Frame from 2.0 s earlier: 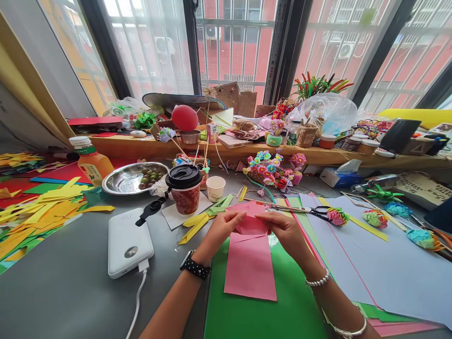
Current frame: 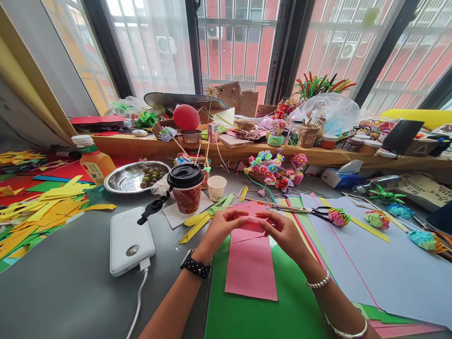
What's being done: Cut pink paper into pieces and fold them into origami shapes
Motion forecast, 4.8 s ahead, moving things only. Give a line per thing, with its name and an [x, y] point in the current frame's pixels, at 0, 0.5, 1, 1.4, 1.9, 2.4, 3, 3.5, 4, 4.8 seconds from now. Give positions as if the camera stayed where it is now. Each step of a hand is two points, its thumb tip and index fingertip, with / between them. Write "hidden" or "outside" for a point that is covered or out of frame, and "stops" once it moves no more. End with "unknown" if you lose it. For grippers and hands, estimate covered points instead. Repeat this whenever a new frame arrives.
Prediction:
left hand: [250, 219]/[250, 215] [252, 221]/[251, 219] [255, 226]/[253, 227] [253, 224]/[253, 225] [252, 222]/[250, 224] [246, 218]/[244, 221] [247, 216]/[246, 220] [247, 219]/[249, 226] [248, 215]/[246, 217] [249, 219]/[247, 215]
right hand: [260, 222]/[255, 216] [260, 221]/[255, 222] [257, 224]/[252, 227] [258, 222]/[257, 227] [259, 219]/[258, 227] [261, 218]/[260, 227] [265, 214]/[263, 225] [261, 220]/[258, 228] [268, 213]/[261, 208] [261, 220]/[258, 223]

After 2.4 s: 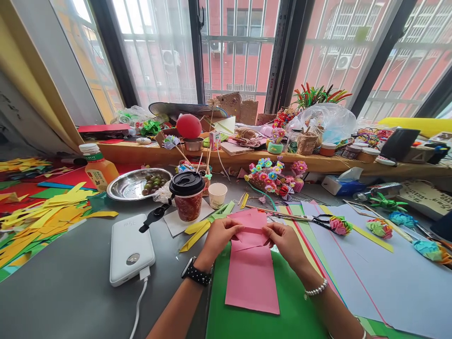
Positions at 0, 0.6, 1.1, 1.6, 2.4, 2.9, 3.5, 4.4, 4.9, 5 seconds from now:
small folded pink paper: [252, 234] [254, 232] [254, 236] [251, 224] [254, 229] [254, 230] [252, 232] [253, 234] [252, 238] [252, 238]
left hand: [246, 226]/[245, 229] [248, 224]/[247, 228] [248, 228]/[250, 234] [248, 223]/[247, 225] [249, 228]/[247, 223] [257, 237]/[252, 228] stops
right hand: [261, 226]/[261, 235] [266, 222]/[264, 233] [261, 229]/[259, 236] [269, 221]/[261, 216] [262, 228]/[259, 231] [263, 227]/[265, 232] [260, 231]/[256, 233] [263, 227]/[259, 235] [260, 229]/[258, 240] [262, 227]/[261, 241]

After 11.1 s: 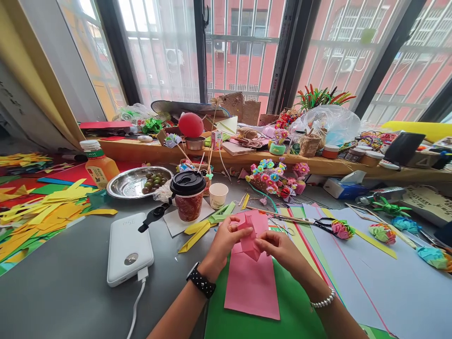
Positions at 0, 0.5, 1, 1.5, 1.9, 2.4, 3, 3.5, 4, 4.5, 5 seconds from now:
small folded pink paper: [249, 238] [250, 238] [250, 239] [257, 244] [256, 245] [253, 241] [255, 230] [258, 230] [258, 229] [260, 231] [259, 234]
left hand: [254, 229]/[242, 221] [253, 228]/[241, 219] [259, 234]/[246, 219] [266, 242]/[254, 228] [262, 239]/[252, 227] [257, 230]/[246, 222] [263, 241]/[259, 233] [256, 231]/[255, 234] [255, 230]/[255, 229] [255, 228]/[259, 228] [259, 233]/[260, 231]
right hand: [256, 239]/[256, 248] [254, 241]/[257, 250] [256, 240]/[259, 248] [261, 232]/[261, 242] [261, 230]/[264, 243] [259, 231]/[260, 244] [262, 229]/[261, 239] [268, 227]/[268, 226] [271, 228]/[264, 221] [270, 230]/[265, 228] [266, 229]/[261, 230]

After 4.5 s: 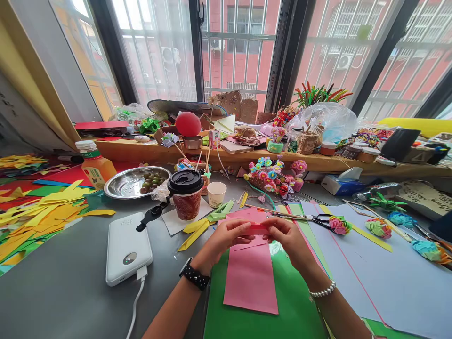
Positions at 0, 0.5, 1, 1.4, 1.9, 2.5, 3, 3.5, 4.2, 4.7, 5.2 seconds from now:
left hand: [252, 226]/[256, 225] [256, 231]/[257, 228] [256, 231]/[255, 227] [255, 229]/[257, 229] [256, 228]/[256, 230] [257, 232]/[255, 234] [256, 230]/[257, 235] [254, 227]/[253, 234] [253, 233]/[255, 227] [253, 233]/[252, 226] [254, 224]/[255, 232]
right hand: [267, 227]/[262, 226] [263, 226]/[259, 227] [263, 226]/[259, 230] [263, 224]/[262, 234] [260, 229]/[259, 229] [258, 230]/[259, 236] [257, 232]/[258, 235] [262, 228]/[259, 228] [260, 230]/[256, 227] [257, 233]/[253, 229] [257, 233]/[253, 240]

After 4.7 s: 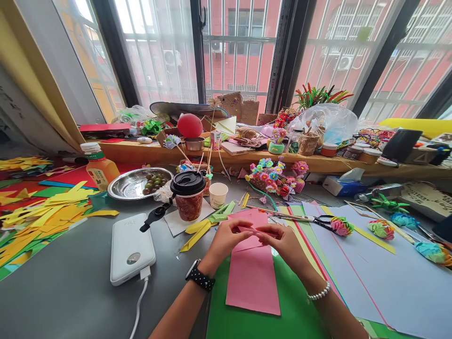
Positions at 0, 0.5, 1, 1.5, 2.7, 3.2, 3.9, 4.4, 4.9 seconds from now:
small folded pink paper: [254, 231] [251, 226] [249, 233] [254, 229] [257, 232] [255, 230] [256, 226] [258, 221] [258, 229]
left hand: [255, 233]/[254, 226] [256, 225]/[256, 232] [255, 224]/[262, 227] [256, 233]/[260, 240] [255, 233]/[260, 243] [251, 231]/[256, 232] [251, 224]/[250, 224] [247, 219]/[249, 217] [256, 231]/[262, 233]
right hand: [259, 234]/[255, 229] [259, 233]/[255, 240] [255, 236]/[249, 247] [262, 233]/[257, 231] [260, 231]/[258, 232] [260, 231]/[259, 231] [265, 226]/[264, 229] [268, 225]/[266, 223] [265, 231]/[261, 227]

